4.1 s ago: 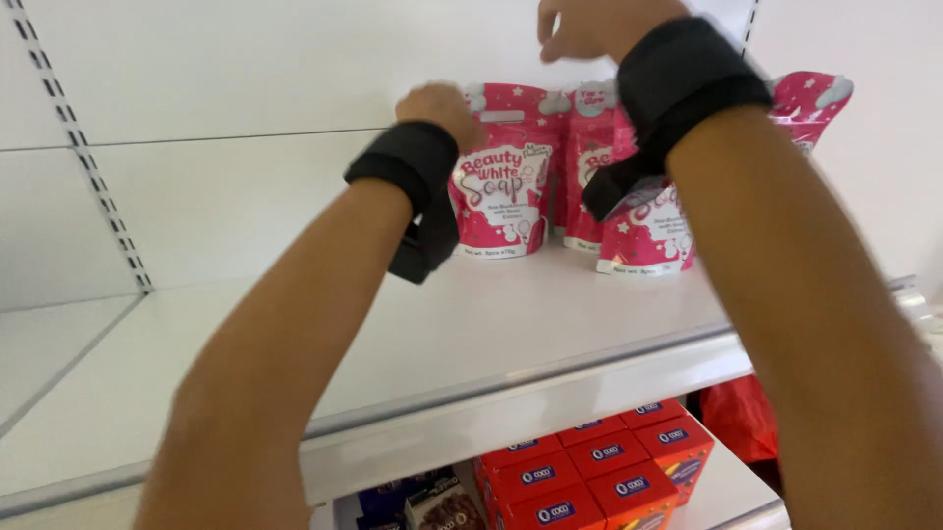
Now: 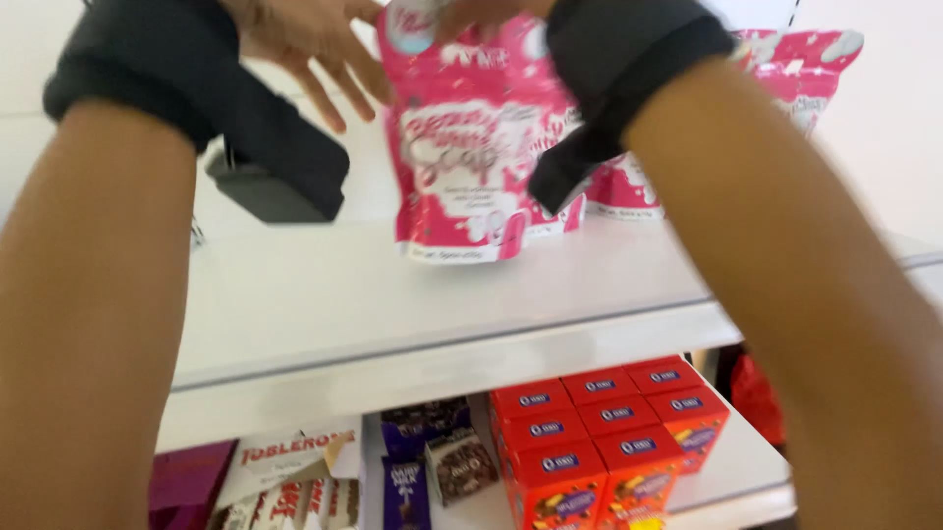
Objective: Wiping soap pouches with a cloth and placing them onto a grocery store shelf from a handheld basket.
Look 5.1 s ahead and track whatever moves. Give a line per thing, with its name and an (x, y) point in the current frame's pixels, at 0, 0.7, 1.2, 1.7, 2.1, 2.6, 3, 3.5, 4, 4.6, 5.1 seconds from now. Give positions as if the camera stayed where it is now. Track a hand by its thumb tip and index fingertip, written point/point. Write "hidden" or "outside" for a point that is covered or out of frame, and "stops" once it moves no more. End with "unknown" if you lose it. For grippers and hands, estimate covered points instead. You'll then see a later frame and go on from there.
left hand: (409, 126)/(417, 106) (406, 124)/(385, 85) (417, 150)/(380, 53) (410, 511)/(403, 411) outside outside outside outside outside outside outside

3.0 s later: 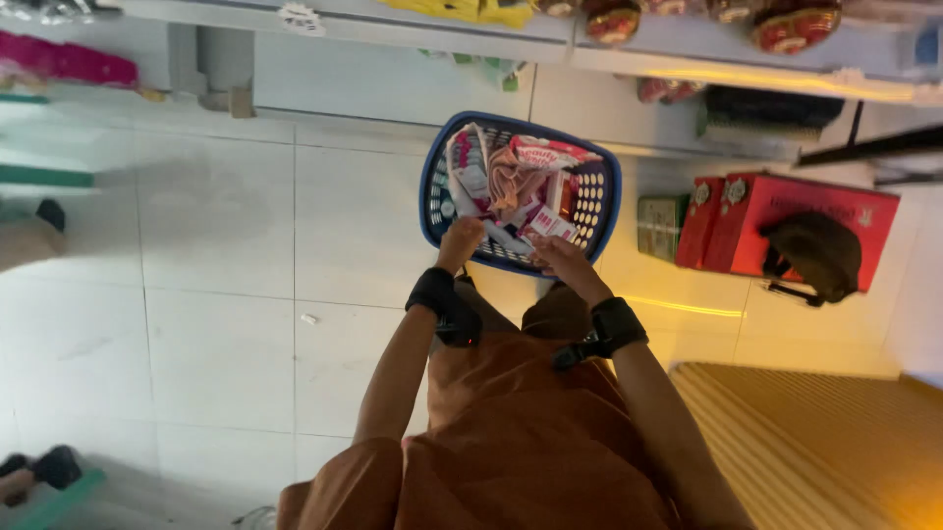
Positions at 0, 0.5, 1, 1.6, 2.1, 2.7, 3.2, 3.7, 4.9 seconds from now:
pink Beauty White soap pouch: (548, 159) (548, 159) (548, 159) (493, 132) (485, 156) (388, 199) (180, 249) (30, 455) hidden
pale pink cloth: (511, 183) (511, 183) (526, 169) (526, 184) (505, 197) (206, 378) hidden outside hidden
left hand: (483, 234)/(479, 227) (501, 199)/(493, 191) (492, 196)/(489, 192) (476, 149)/(453, 119) (467, 160)/(477, 152) (421, 229)/(440, 203) (354, 215)/(382, 181) (282, 210)/(339, 171) (161, 234)/(233, 167)
right hand: (539, 248)/(533, 246) (539, 250)/(537, 244) (541, 195)/(536, 186) (543, 193)/(540, 187) (532, 212)/(533, 201) (447, 246)/(457, 204) (354, 282)/(340, 224) (405, 284)/(388, 264) (386, 235)/(405, 149)

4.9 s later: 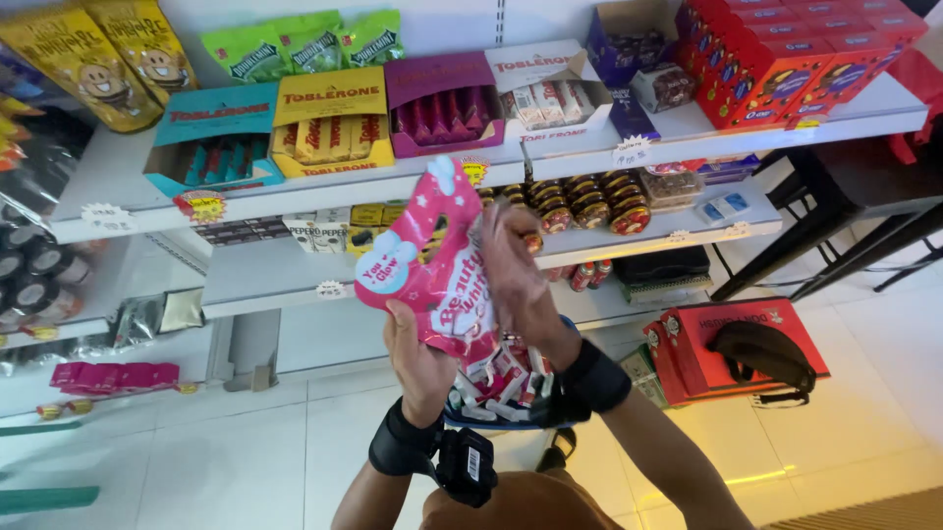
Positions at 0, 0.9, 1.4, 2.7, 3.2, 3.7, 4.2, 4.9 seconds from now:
pink Beauty White soap pouch: (439, 272) (457, 278) (466, 345) (485, 334) (488, 358) (474, 356) (455, 320) (501, 291)
pale pink cloth: (504, 265) (511, 319) (538, 283) (526, 291) (524, 287) (508, 303) (513, 370) (499, 372)
left hand: (390, 308)/(415, 274) (410, 302)/(449, 280) (429, 349)/(457, 342) (467, 350)/(475, 294) (479, 348)/(493, 315) (459, 341)/(477, 313) (434, 323)/(458, 302) (519, 314)/(501, 281)
right hand: (499, 299)/(499, 250) (481, 373)/(470, 342) (520, 300)/(508, 257) (514, 318)/(493, 281) (528, 297)/(508, 288) (489, 332)/(480, 280) (488, 331)/(486, 284) (527, 350)/(513, 302)

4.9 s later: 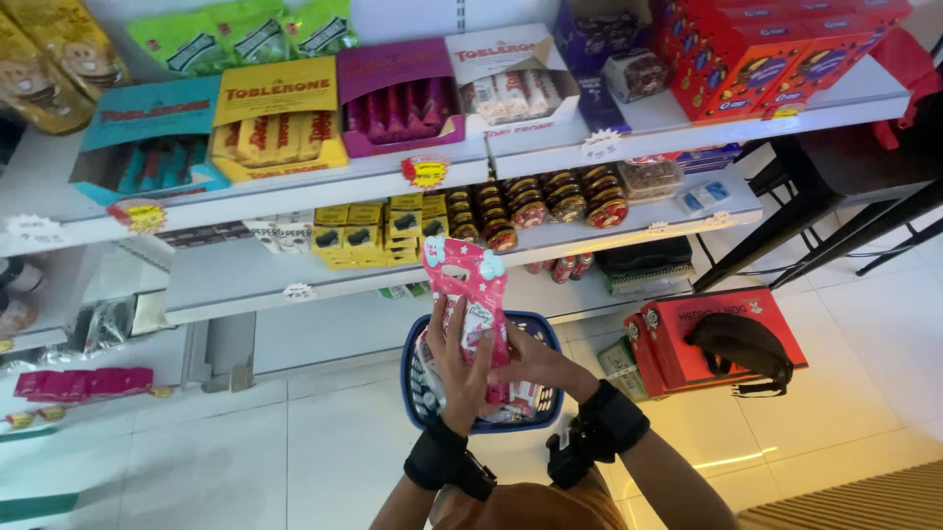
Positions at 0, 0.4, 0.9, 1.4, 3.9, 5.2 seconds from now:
pink Beauty White soap pouch: (469, 306) (649, 262) (837, 84) outside hidden hidden
left hand: (483, 335)/(464, 300) (630, 285)/(595, 242) (796, 166)/(755, 117) outside outside (474, 380)/(466, 377)
right hand: (492, 371)/(481, 317) (659, 326)/(641, 267) (843, 163)/(843, 100) outside unknown

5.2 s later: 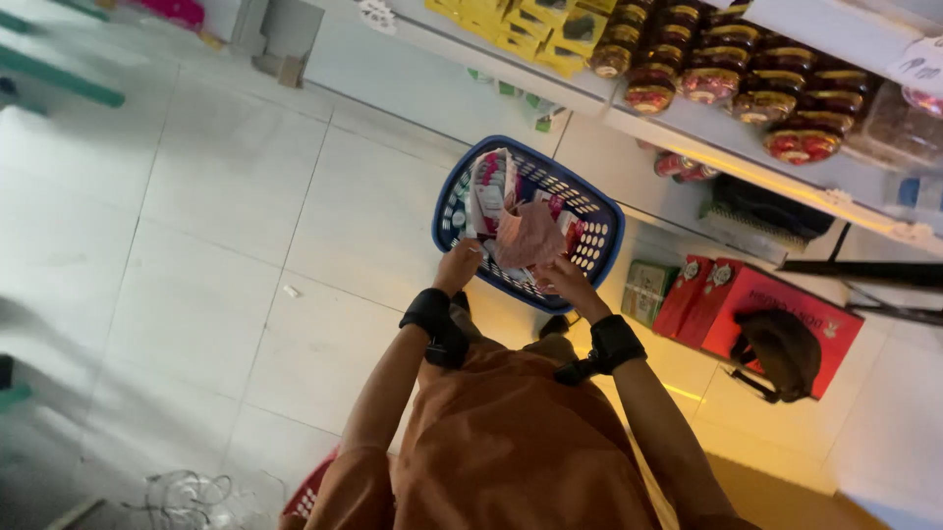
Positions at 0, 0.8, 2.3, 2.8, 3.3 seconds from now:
white and magenta plastic pack: (491, 188) (491, 188) (491, 162) (491, 162) (480, 169)
left hand: (481, 254)/(475, 246) (474, 216)/(466, 189) (487, 168)/(491, 151) (476, 193)/(485, 179) (444, 210)/(456, 192)
right hand: (540, 266)/(539, 270) (507, 240)/(514, 211) (515, 229)/(521, 208) (509, 227)/(514, 209) (531, 240)/(534, 220)

